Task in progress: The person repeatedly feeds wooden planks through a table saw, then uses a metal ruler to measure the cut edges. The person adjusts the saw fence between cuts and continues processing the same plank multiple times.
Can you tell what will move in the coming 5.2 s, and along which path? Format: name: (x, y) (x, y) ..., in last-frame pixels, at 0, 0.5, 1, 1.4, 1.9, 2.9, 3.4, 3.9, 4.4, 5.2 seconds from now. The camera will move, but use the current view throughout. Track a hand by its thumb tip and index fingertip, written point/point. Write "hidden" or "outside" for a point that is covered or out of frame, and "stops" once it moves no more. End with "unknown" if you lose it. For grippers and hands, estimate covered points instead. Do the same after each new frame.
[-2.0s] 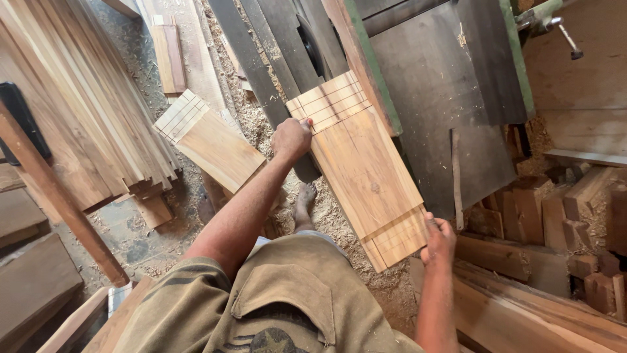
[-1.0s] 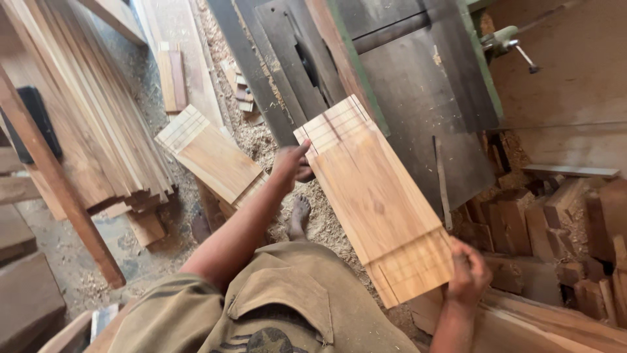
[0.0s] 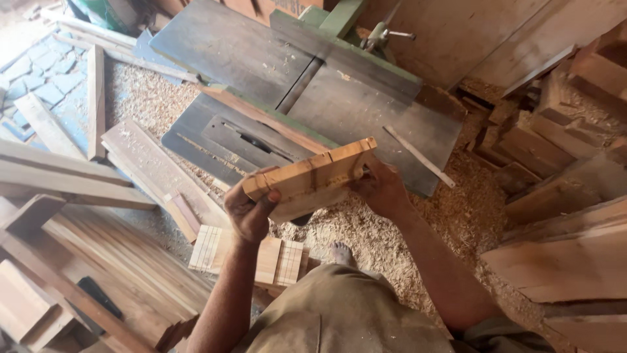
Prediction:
wooden plank with tenoned ends: (312, 182) (319, 173) (313, 168) (312, 174) (288, 184) (302, 178) (303, 180) (302, 180) (312, 176) (312, 176)
metal ruler: (419, 157) (419, 157) (419, 157) (444, 135) (328, 146) (327, 143) (327, 145) (325, 145) (321, 145) (316, 148)
left hand: (279, 192)/(275, 170) (295, 181)/(281, 158) (292, 177)/(278, 153) (289, 181)/(278, 160) (265, 175)/(256, 154) (264, 166)/(263, 158) (262, 167)/(262, 162) (261, 167)/(261, 162) (263, 162)/(260, 155) (258, 166)/(255, 160)
right hand: (348, 180)/(355, 169) (379, 174)/(379, 146) (458, 182)/(467, 185) (487, 169)/(489, 170) (439, 118)/(440, 129) (395, 128)/(395, 125) (399, 133)/(394, 131) stops

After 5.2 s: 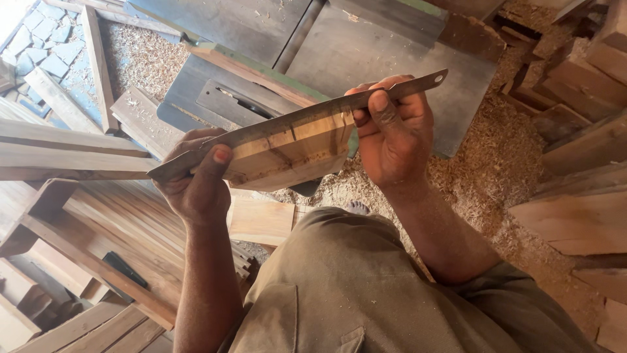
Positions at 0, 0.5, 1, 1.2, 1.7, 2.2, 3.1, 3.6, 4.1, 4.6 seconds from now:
wooden plank with tenoned ends: (289, 154) (289, 153) (289, 154) (290, 157) (290, 157) (290, 155) (295, 151) (288, 144) (237, 169) (257, 167)
metal ruler: (299, 118) (300, 117) (300, 118) (302, 122) (301, 123) (303, 121) (373, 71) (455, 117) (422, 112) (422, 112)
left hand: (223, 152)/(222, 143) (223, 150)/(223, 144) (225, 150)/(224, 145) (226, 153)/(225, 145) (224, 154)/(222, 149) (224, 154)/(220, 146) (231, 141)/(233, 136) (231, 158)/(232, 150) (146, 171)/(159, 160) (184, 157)/(196, 151)
right hand: (384, 95)/(380, 88) (384, 97)/(382, 91) (384, 99)/(382, 93) (385, 102)/(383, 96) (384, 102)/(384, 93) (386, 100)/(386, 90) (431, 61)/(428, 63) (481, 137)/(472, 132) (392, 168)/(387, 170) (321, 209)/(323, 206)

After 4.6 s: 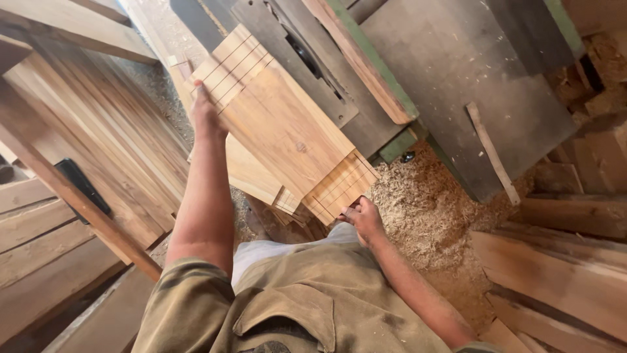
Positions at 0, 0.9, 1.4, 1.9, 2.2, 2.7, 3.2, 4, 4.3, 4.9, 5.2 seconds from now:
wooden plank with tenoned ends: (282, 126) (284, 121) (284, 121) (284, 121) (284, 121) (284, 121) (284, 121) (284, 121) (284, 121) (313, 150) (417, 158)
green saw fence with wooden face: (362, 54) (362, 54) (396, 65) (394, 73) (391, 76) (390, 79) (387, 83) (336, 43) stops
left hand: (196, 83)/(211, 77) (301, 188)/(294, 183) (412, 134)/(429, 116) (410, 128)/(416, 116) (406, 128)/(415, 117) (410, 131)/(413, 119) (410, 133)/(412, 122) (436, 169)/(449, 147) (312, 246)/(312, 236) (281, 248)/(298, 214) (335, 268)/(318, 249)
right hand: (346, 207)/(347, 203) (404, 166)/(410, 157) (403, 148)/(411, 141) (402, 146)/(411, 142) (400, 145)/(409, 140) (398, 144)/(406, 140) (394, 151)/(403, 144) (404, 150)/(408, 129) (397, 156)/(403, 156) (363, 237)/(365, 215) outside/(460, 319)

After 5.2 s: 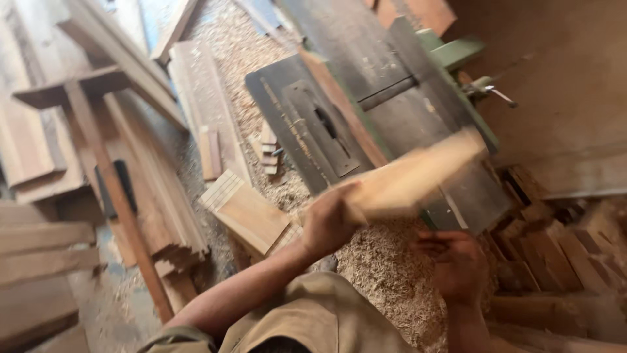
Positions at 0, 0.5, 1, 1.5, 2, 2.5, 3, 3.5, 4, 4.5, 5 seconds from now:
wooden plank with tenoned ends: (402, 181) (372, 234) (373, 224) (377, 216) (381, 217) (399, 208) (394, 211) (370, 176) (370, 177) (327, 176) (365, 182)
metal ruler: (455, 211) (455, 211) (455, 211) (455, 211) (455, 211) (455, 211) (455, 211) (455, 211) (455, 211) (454, 205) (531, 184)
left hand: (359, 207)/(350, 191) (349, 207)/(345, 209) (350, 193)/(335, 212) (348, 185)/(334, 206) (348, 184)/(335, 204) (345, 172)/(337, 194) (336, 167)/(337, 171) (374, 172)/(366, 151) (414, 177)/(405, 142) (435, 176)/(425, 155) (423, 168)/(418, 148)
right hand: (457, 243)/(436, 234) (424, 277)/(424, 279) (419, 266)/(426, 273) (420, 256)/(421, 258) (426, 255)/(431, 261) (453, 236)/(458, 231) (460, 265)/(459, 255) (418, 223)/(433, 199) (422, 205)/(440, 191) (491, 235)/(501, 242) (577, 255)/(582, 259)

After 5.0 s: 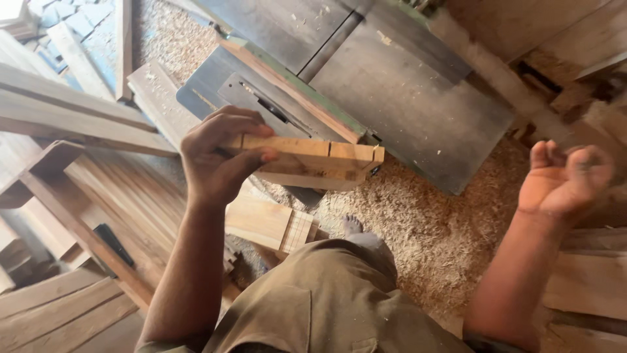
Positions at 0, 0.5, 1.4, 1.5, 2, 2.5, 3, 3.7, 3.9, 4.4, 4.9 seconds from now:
wooden plank with tenoned ends: (306, 160) (286, 178) (295, 166) (296, 166) (295, 167) (294, 168) (297, 165) (304, 165) (305, 164) (298, 168) (293, 167)
metal ruler: (505, 83) (280, 176) (311, 162) (314, 158) (307, 160) (309, 161) (325, 154) (339, 150) (338, 150) (319, 155) (310, 155)
left hand: (276, 152)/(263, 129) (266, 158)/(255, 133) (259, 141)/(251, 129) (260, 139)/(253, 127) (256, 140)/(252, 131) (253, 141)/(248, 132) (252, 139)/(244, 128) (248, 141)/(240, 133) (246, 139)/(238, 129) (249, 140)/(241, 125) (247, 140)/(242, 131)
right hand: (573, 156)/(580, 159) (465, 151)/(469, 145) (425, 148)/(435, 143) (427, 146)/(438, 144) (428, 146)/(439, 143) (424, 144)/(434, 141) (423, 141)/(434, 133) (424, 142)/(435, 133) (424, 141)/(435, 130) (423, 136)/(432, 133) (419, 133)/(429, 130)

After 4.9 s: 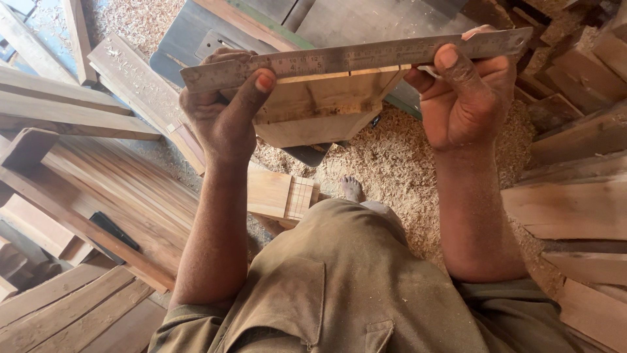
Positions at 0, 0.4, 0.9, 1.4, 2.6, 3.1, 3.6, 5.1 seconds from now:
wooden plank with tenoned ends: (316, 104) (317, 104) (309, 101) (301, 97) (301, 81) stops
metal ruler: (357, 57) (356, 55) hidden hidden (314, 29) (315, 29) (312, 32) hidden
right hand: (449, 50)/(459, 47) (445, 49)/(454, 44) (472, 21)/(478, 7) (448, 32)/(451, 34) (439, 8)/outside (451, 19)/(453, 11) (457, 21)/(450, 17) (446, 27)/(452, 31)

